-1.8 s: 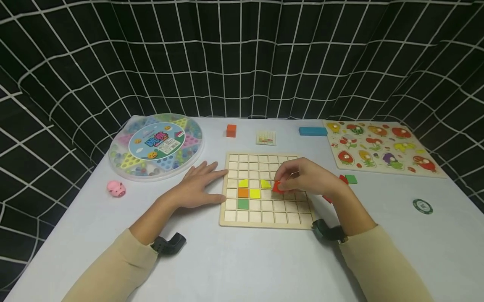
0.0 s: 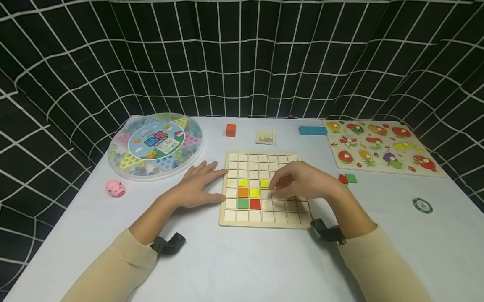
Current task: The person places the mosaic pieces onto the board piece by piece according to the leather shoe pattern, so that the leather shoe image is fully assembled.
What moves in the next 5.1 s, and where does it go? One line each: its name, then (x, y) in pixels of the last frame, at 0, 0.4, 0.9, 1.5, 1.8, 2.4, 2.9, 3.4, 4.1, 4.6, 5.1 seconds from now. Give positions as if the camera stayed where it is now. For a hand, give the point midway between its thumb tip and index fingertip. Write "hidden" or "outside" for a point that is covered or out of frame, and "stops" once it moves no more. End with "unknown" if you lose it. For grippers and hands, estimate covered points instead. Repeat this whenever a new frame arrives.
red square tile: (329, 197) (329, 197) (329, 197) (329, 195) (329, 194) (319, 182) (285, 187) (268, 202) stops
right hand: (279, 195) (306, 189) (327, 193) (330, 198) (331, 197) (320, 182) (288, 187) (274, 201) (272, 204) (272, 203) (299, 196)

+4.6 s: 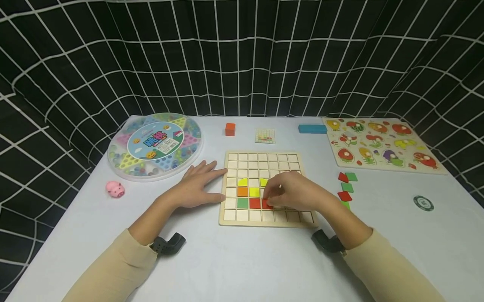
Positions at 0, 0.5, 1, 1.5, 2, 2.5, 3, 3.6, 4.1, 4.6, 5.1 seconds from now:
lime green square tile: (346, 205) (346, 205) (346, 205) (342, 206) (339, 202) (326, 194) (291, 195) (280, 202) stops
right hand: (272, 203) (299, 195) (336, 200) (346, 207) (344, 205) (330, 192) (296, 192) (284, 200) (284, 202) (301, 194) (330, 187)

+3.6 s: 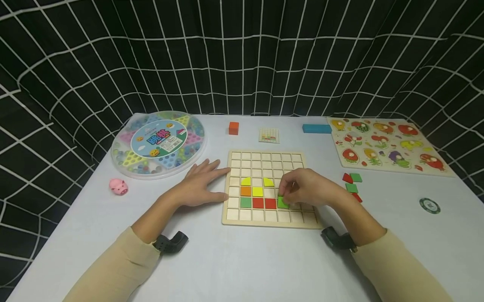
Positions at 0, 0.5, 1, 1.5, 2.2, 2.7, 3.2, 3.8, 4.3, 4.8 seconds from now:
green square tile: (352, 188) (352, 188) hidden hidden (351, 188) (351, 188) (337, 183) (298, 200) (296, 204) (295, 204)
right hand: (287, 200) (288, 202) (304, 195) (334, 188) (356, 187) (353, 188) (340, 183) (303, 198) (301, 202) (299, 203)

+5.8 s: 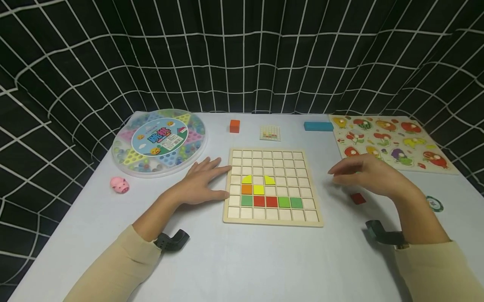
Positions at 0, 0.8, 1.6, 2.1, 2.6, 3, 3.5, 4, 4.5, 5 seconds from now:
green square tile: hidden (357, 172) (357, 170) (328, 167) (292, 174) (276, 183) (270, 191) stops
right hand: (334, 178) (362, 171) (360, 169) (332, 164) (296, 173) (281, 182) (276, 190) (274, 191) (282, 188) (313, 184)

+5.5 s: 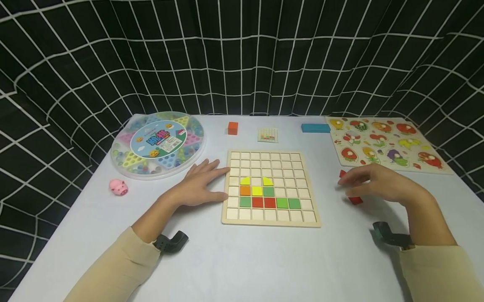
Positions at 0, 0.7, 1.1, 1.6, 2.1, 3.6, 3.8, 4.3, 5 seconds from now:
red square tile: (355, 200) (353, 196) (347, 192) (307, 183) (286, 184) (280, 192) stops
right hand: (344, 190) (356, 198) (347, 189) (311, 181) (290, 184) (288, 189) (296, 183) (325, 173) (346, 172)

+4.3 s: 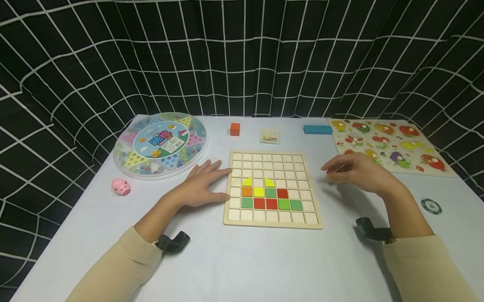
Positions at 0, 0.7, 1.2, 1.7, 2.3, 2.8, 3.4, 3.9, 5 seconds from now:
red quarter-circle tile: (346, 177) (345, 177) (346, 177) (343, 176) (335, 176) (336, 176) (332, 174) (314, 175) (294, 194)
right hand: (328, 174) (349, 174) (349, 178) (345, 177) (341, 177) (339, 179) (334, 173) (317, 174) (298, 194)

